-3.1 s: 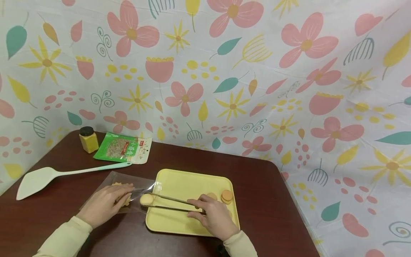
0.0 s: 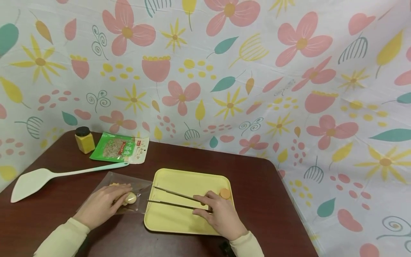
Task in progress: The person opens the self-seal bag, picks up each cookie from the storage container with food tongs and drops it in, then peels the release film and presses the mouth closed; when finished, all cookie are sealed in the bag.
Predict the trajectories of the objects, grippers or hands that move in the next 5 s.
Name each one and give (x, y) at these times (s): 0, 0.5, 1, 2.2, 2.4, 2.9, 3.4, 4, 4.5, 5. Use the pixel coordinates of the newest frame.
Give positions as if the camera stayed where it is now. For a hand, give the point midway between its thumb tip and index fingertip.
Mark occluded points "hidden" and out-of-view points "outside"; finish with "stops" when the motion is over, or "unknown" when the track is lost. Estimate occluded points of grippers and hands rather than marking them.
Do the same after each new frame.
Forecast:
metal food tongs: (180, 201) (204, 197) (230, 199) (258, 218) (255, 219) (255, 219) (255, 218) (252, 212) (250, 210) (250, 209)
right hand: (199, 206) (223, 204) (247, 207) (276, 224) (274, 224) (272, 227) (272, 226) (268, 218) (264, 218) (265, 218)

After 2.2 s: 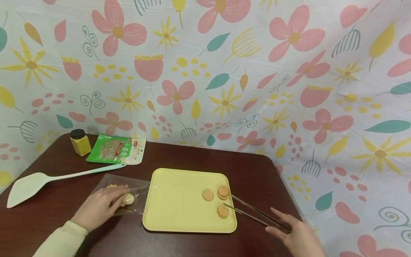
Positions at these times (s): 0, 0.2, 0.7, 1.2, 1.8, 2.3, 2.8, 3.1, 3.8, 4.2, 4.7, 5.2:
metal food tongs: (256, 214) (254, 215) (253, 214) (253, 214) (250, 208) (248, 206) (248, 205) (246, 204) (245, 204) stops
right hand: (274, 219) (272, 219) (271, 222) (270, 221) (266, 214) (262, 213) (263, 213) (262, 212) (260, 211) stops

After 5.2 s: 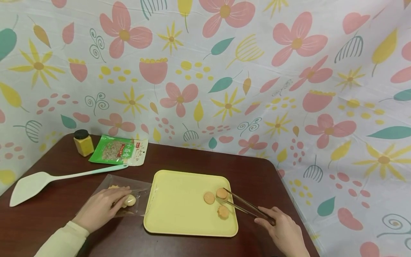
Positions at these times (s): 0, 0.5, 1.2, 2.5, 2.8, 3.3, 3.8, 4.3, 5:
metal food tongs: (245, 206) (241, 201) (223, 199) (194, 199) (190, 200) (182, 201) (178, 203) (178, 202) (171, 201)
orange round sandwich cookie: (222, 193) (218, 189) (198, 187) (167, 192) (162, 193) (154, 196) (149, 198) (150, 197) (143, 198)
right hand: (261, 213) (258, 211) (240, 207) (212, 204) (207, 205) (200, 206) (195, 207) (195, 206) (189, 204)

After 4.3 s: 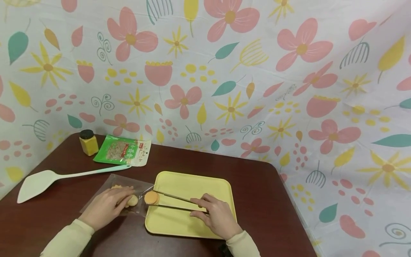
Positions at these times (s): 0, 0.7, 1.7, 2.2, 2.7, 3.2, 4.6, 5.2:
metal food tongs: (179, 203) (172, 203) (164, 199) (161, 198) (158, 198) (154, 197) (151, 199) (151, 201)
orange round sandwich cookie: (152, 198) (145, 199) (136, 196) (134, 197) (131, 197) hidden hidden hidden
right hand: (196, 208) (190, 206) (180, 202) (177, 201) (174, 201) (170, 200) (164, 202) (163, 203)

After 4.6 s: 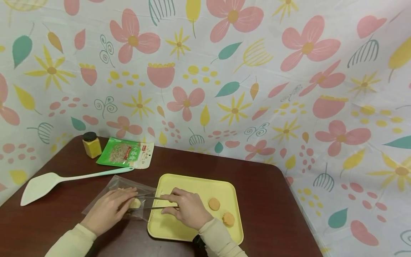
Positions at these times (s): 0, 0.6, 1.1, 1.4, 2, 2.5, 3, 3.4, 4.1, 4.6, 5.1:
metal food tongs: (153, 203) (153, 204) (153, 205) (155, 205) (165, 207) (177, 210) (191, 215) (203, 209) (228, 200) (243, 216) (244, 222)
right hand: (167, 205) (165, 207) (166, 206) (169, 206) (179, 208) (192, 212) (213, 220) (226, 219) (246, 213) (261, 223) (263, 230)

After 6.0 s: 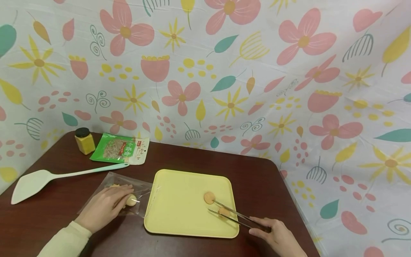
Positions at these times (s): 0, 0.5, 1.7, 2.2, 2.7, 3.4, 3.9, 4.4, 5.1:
metal food tongs: (238, 216) (236, 214) (229, 208) (229, 208) (229, 208) (224, 204) (218, 205) (210, 202) (201, 203)
orange round sandwich cookie: (209, 198) (209, 198) (207, 197) (205, 196) (205, 196) (199, 193) (192, 193) (184, 192) (175, 194)
right hand: (256, 225) (254, 221) (245, 214) (244, 214) (245, 213) (241, 211) (234, 211) (227, 210) (219, 211)

